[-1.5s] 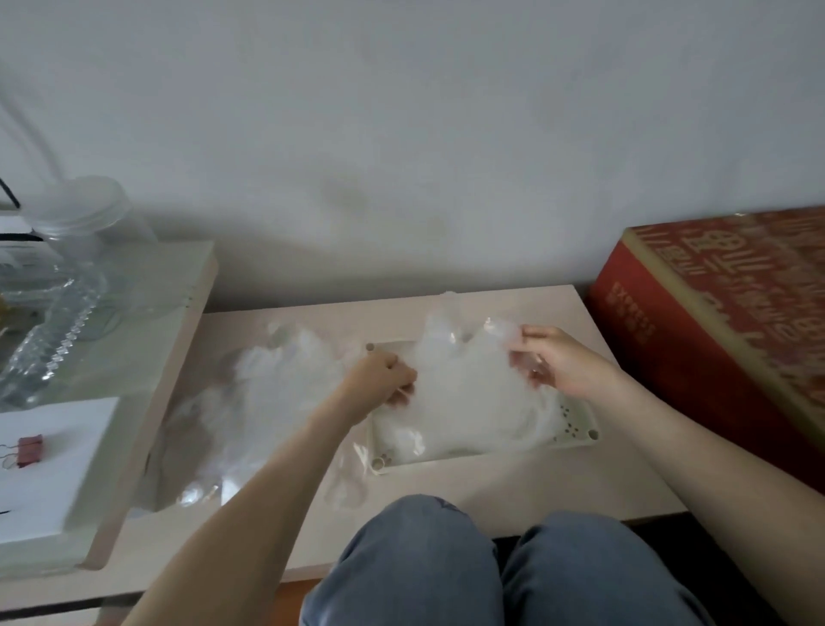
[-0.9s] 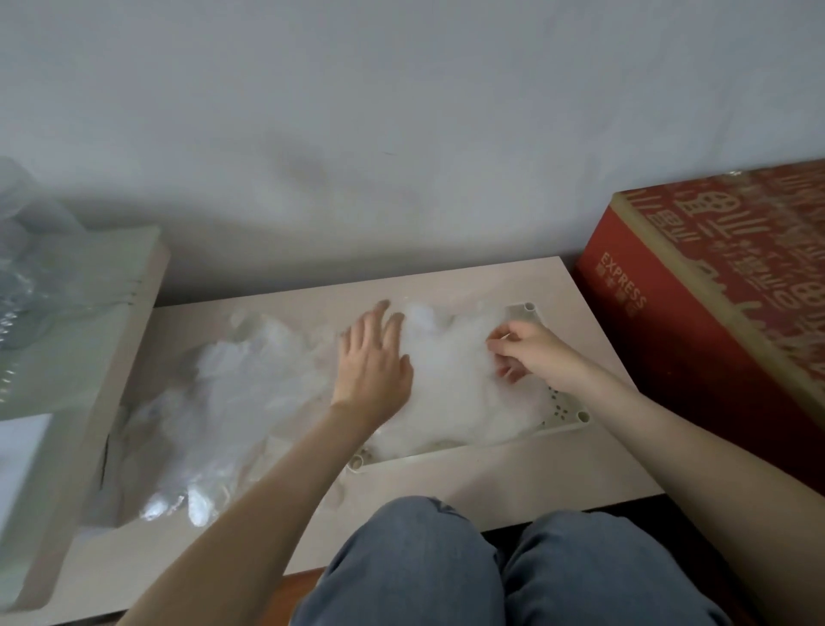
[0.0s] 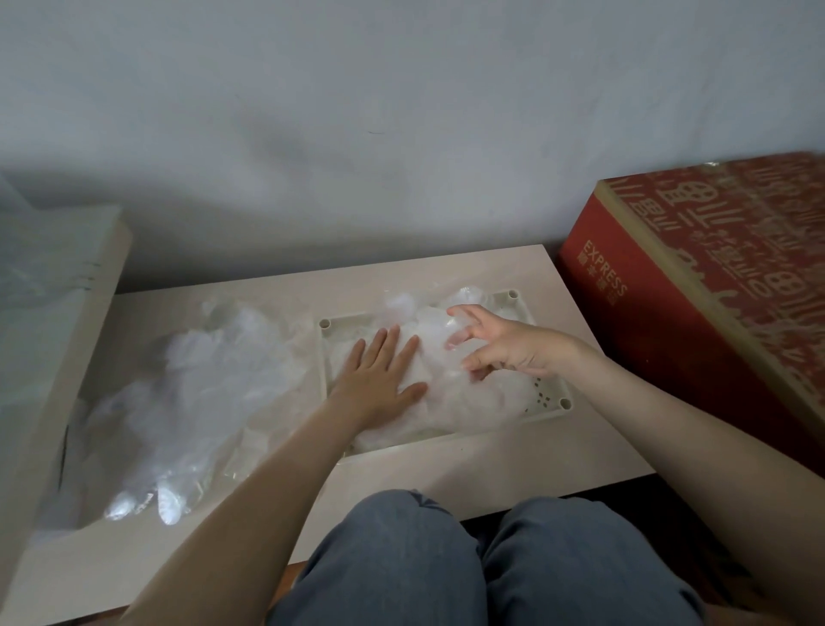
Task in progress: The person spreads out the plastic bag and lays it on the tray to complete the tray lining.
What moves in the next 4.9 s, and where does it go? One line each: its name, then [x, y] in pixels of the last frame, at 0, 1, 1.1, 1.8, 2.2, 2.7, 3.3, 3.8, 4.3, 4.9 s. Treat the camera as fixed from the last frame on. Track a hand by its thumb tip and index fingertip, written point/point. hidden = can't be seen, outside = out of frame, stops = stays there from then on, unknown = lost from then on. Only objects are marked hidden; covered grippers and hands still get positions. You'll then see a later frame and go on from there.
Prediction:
clear plastic glove: [441, 361] [452, 359] [452, 359] [441, 360] [442, 361] [414, 383] [414, 383] hidden hidden hidden
clear plastic glove: hidden hidden hidden hidden [250, 399] [250, 399] [216, 408] [232, 384] [330, 299] [406, 336]
left hand: [422, 378]/[413, 331] [414, 369]/[413, 332] [416, 368]/[410, 332] [429, 374]/[412, 324] [431, 374]/[409, 325] [308, 379]/[263, 363] [185, 385]/[194, 392] [225, 281]/[254, 307] [257, 278]/[239, 310] [346, 297]/[347, 304]
right hand: [464, 368]/[447, 315] [509, 319]/[483, 305] [514, 310]/[489, 295] [449, 389]/[439, 348] [470, 370]/[465, 332] [414, 354]/[397, 327] [333, 389]/[322, 369] [299, 266]/[273, 302] [367, 276]/[324, 327] [453, 281]/[466, 279]

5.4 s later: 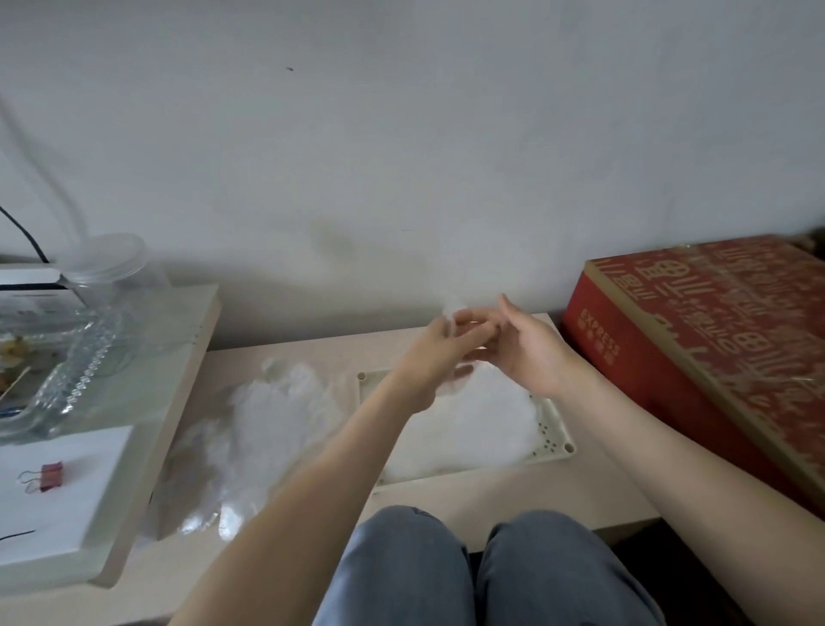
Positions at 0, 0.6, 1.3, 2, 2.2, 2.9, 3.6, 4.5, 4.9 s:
clear plastic glove: [467, 355] [478, 346] [450, 393] [447, 410] [457, 412] [453, 406] [436, 415] hidden hidden
clear plastic glove: hidden hidden hidden hidden hidden [283, 420] [275, 424] [381, 349] [442, 398]
left hand: [488, 326]/[490, 336] [442, 333]/[456, 345] [412, 376]/[424, 380] [399, 387]/[390, 391] [414, 387]/[392, 355] [441, 438]/[441, 394] [287, 430]/[290, 425] [375, 351]/[386, 339] [405, 399]/[406, 402]
right hand: [494, 295]/[452, 321] [546, 317]/[498, 342] [477, 400]/[464, 383] [487, 420]/[502, 419] [487, 419]/[504, 416] [460, 402]/[460, 364] [401, 398]/[402, 367] [422, 350]/[421, 358] [474, 393]/[480, 398]

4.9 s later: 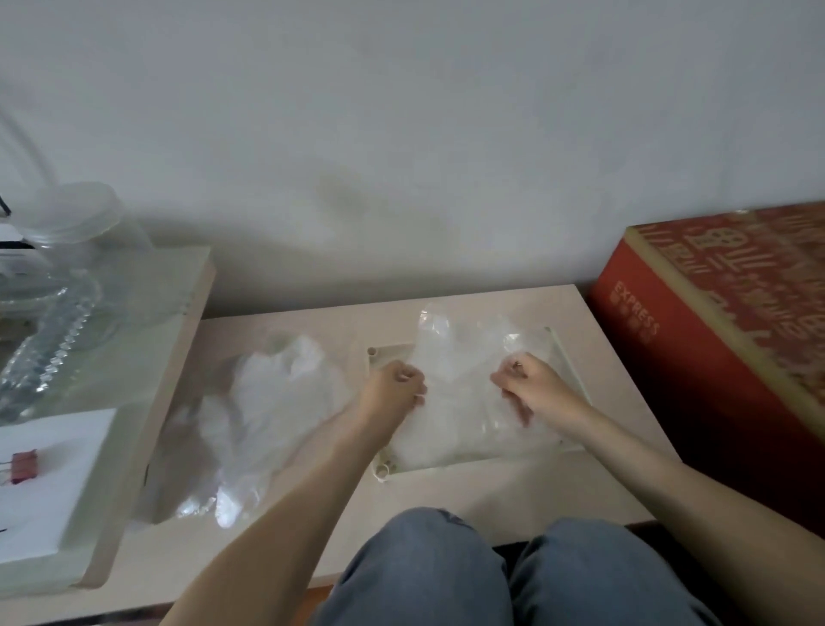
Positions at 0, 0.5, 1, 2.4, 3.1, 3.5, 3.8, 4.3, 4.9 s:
clear plastic glove: [462, 381] [467, 393] [468, 393] [482, 387] [484, 388] [486, 389] [485, 389] [486, 392] [462, 397]
left hand: [420, 378]/[420, 382] [412, 371]/[419, 373] [414, 368]/[413, 363] [460, 411]/[450, 365] [461, 407]/[447, 363] [458, 400]/[443, 356] [458, 402]/[443, 356] [463, 401]/[448, 353] [402, 357]/[397, 350]
right hand: [495, 374]/[502, 379] [494, 382]/[486, 366] [503, 357]/[499, 353] [507, 379]/[522, 379] [527, 380]/[520, 350] [532, 372]/[527, 368] [527, 359]/[524, 363] [528, 365]/[528, 372] [473, 405]/[465, 372]

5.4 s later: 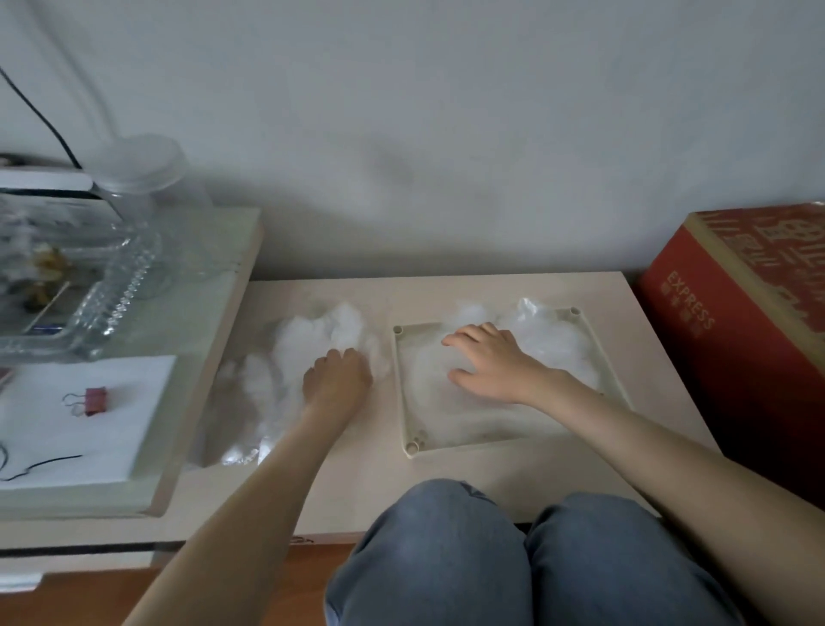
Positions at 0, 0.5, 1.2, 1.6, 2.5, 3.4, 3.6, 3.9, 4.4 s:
clear plastic glove: [322, 368] [324, 366] [441, 271] [484, 318] [500, 364] [511, 360] [528, 361] [539, 353] [525, 369]
left hand: [356, 366]/[350, 363] [365, 374]/[357, 371] [411, 271]/[421, 255] [440, 315]/[459, 299] [457, 321]/[459, 336] [464, 321]/[463, 317] [498, 303]/[502, 301] [494, 289]/[502, 297] [493, 319]/[483, 324]
right hand: [448, 366]/[440, 335] [444, 362]/[438, 335] [485, 289]/[437, 319] [501, 312]/[487, 311] [525, 346]/[504, 343] [546, 309]/[536, 359] [539, 305]/[519, 348] [537, 309]/[519, 330] [540, 342]/[550, 343]

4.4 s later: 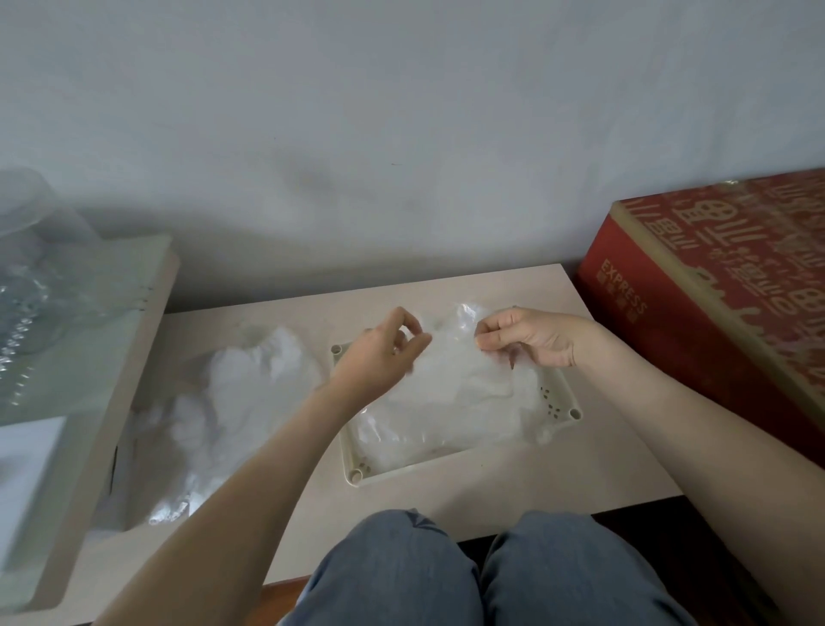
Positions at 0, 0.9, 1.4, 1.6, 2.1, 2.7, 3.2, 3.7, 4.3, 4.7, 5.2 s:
clear plastic glove: [458, 381] [439, 387] [447, 385] [449, 383] [458, 383] [442, 389] [438, 390] [438, 390] hidden hidden hidden
clear plastic glove: hidden hidden hidden hidden hidden hidden [243, 401] [247, 400] [343, 284] [410, 317] [433, 376]
left hand: [425, 331]/[416, 337] [390, 353]/[397, 346] [402, 338]/[394, 346] [398, 346]/[393, 341] [431, 378]/[431, 374] [435, 387]/[422, 361] [327, 353]/[330, 336] [259, 394]/[267, 400] [325, 280]/[347, 262] [316, 303]/[371, 310] [376, 363]/[379, 369]
right hand: [475, 348]/[484, 349] [447, 396]/[449, 361] [499, 349]/[501, 361] [496, 351]/[504, 361] [492, 354]/[495, 345] [443, 376]/[452, 339] [455, 361]/[447, 350] [406, 360]/[393, 341] [375, 294]/[340, 327] [451, 316]/[449, 320] [468, 365]/[466, 365]

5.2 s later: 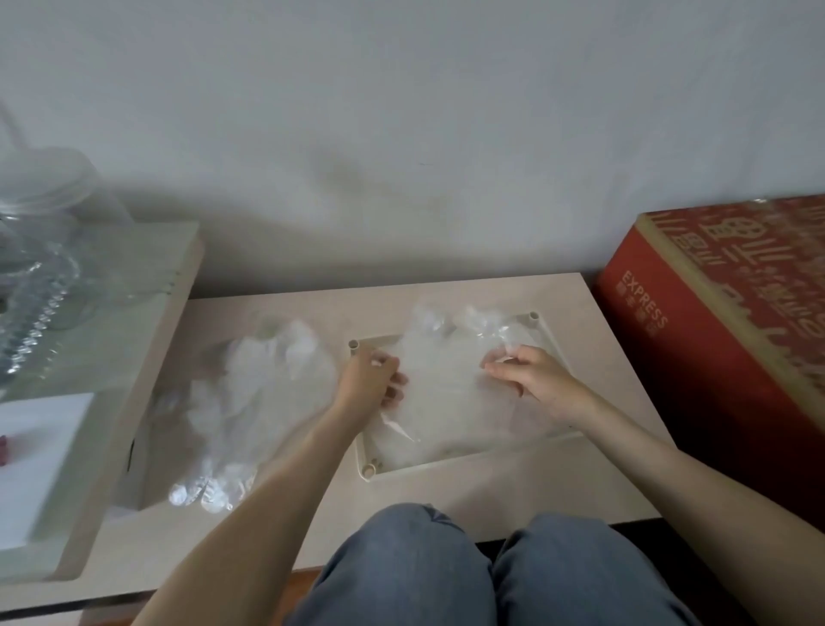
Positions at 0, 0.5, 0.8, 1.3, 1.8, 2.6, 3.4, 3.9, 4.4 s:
clear plastic glove: [451, 377] [450, 387] [449, 386] [455, 386] [467, 383] [454, 384] [447, 386] [462, 385] [451, 389]
left hand: [393, 361]/[396, 367] [384, 357]/[371, 351] [381, 359]/[383, 363] [374, 372]/[370, 351] [448, 393]/[437, 342] [438, 395]/[426, 353] [442, 405]/[427, 358] [444, 397]/[429, 349] [318, 381]/[294, 353]
right hand: [485, 368]/[484, 369] [501, 368]/[503, 365] [485, 371]/[472, 356] [511, 388]/[499, 347] [512, 358]/[508, 334] [474, 381]/[474, 343] [451, 383]/[453, 345] [502, 352]/[511, 326] [494, 360]/[503, 338]

